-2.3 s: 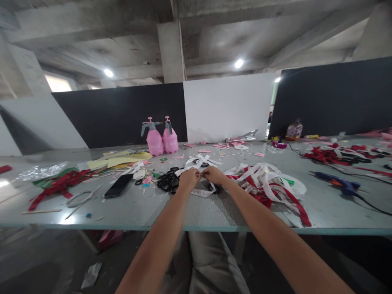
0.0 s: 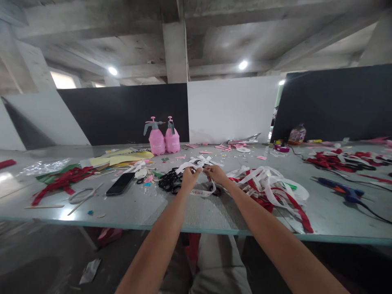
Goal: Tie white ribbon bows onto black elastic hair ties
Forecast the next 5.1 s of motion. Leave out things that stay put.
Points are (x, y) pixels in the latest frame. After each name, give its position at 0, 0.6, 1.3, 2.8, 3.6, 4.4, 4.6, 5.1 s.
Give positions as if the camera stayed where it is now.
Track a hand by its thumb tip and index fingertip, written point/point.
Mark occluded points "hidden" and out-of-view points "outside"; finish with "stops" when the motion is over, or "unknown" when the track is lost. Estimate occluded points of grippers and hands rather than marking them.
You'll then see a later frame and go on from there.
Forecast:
left hand: (201, 168)/(197, 171) (200, 169)/(199, 173) (197, 168)/(197, 171) (201, 173)/(201, 174) stops

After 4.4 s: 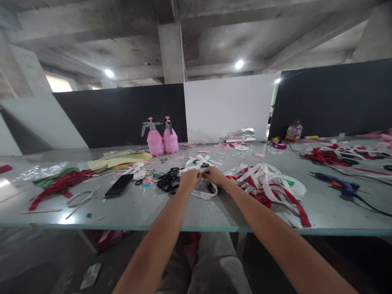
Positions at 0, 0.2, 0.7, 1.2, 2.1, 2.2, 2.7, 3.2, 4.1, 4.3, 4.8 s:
left hand: (200, 176)/(201, 176) (200, 176)/(200, 176) (200, 175)/(199, 175) (200, 172)/(199, 173) (201, 177)/(200, 178) (201, 177)/(200, 179) (201, 177)/(200, 179) (200, 176)/(200, 177) (194, 168)/(193, 170) (190, 167)/(189, 168) (198, 168)/(197, 166)

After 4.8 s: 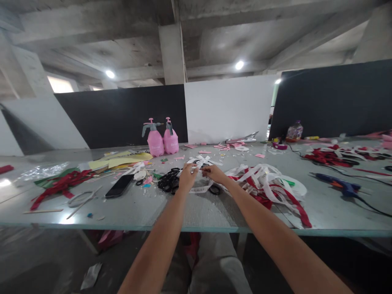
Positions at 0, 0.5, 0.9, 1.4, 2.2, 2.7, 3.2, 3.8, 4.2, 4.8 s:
left hand: (198, 168)/(197, 166) (199, 169)/(200, 168) (193, 170)/(195, 168) (203, 170)/(202, 169) (201, 175)/(201, 175) (201, 175)/(200, 174) (201, 173)/(202, 173) (200, 175)/(200, 175) (198, 173)/(198, 172) (195, 168)/(194, 168)
right hand: (203, 173)/(201, 176) (204, 164)/(202, 174) (201, 172)/(201, 173) (201, 171)/(201, 174) (204, 175)/(204, 180) (205, 176)/(203, 180) (203, 173)/(205, 179) (204, 176)/(204, 181) (204, 174)/(202, 179) (203, 173)/(201, 177)

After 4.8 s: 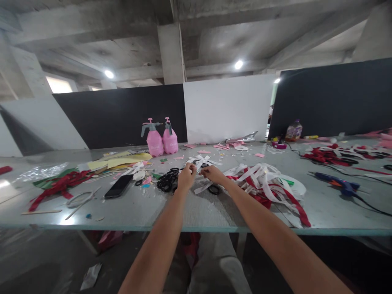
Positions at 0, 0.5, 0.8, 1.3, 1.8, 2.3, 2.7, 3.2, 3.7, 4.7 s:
left hand: (195, 168)/(194, 168) (200, 173)/(200, 172) (199, 172)/(200, 174) (199, 174)/(199, 175) (198, 172)/(197, 173) (199, 172)/(198, 173) (201, 171)/(200, 173) (198, 170)/(198, 171) (196, 167)/(199, 178) (197, 165)/(196, 165)

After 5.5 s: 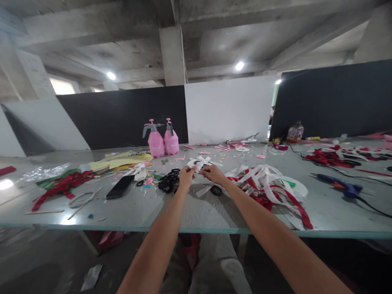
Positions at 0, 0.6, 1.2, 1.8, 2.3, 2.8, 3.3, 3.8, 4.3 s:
left hand: (197, 166)/(196, 171) (199, 168)/(198, 172) (203, 171)/(202, 176) (204, 173)/(201, 180) (203, 173)/(200, 175) (206, 175)/(202, 177) (202, 172)/(200, 175) (203, 174)/(202, 179) (202, 173)/(201, 174)

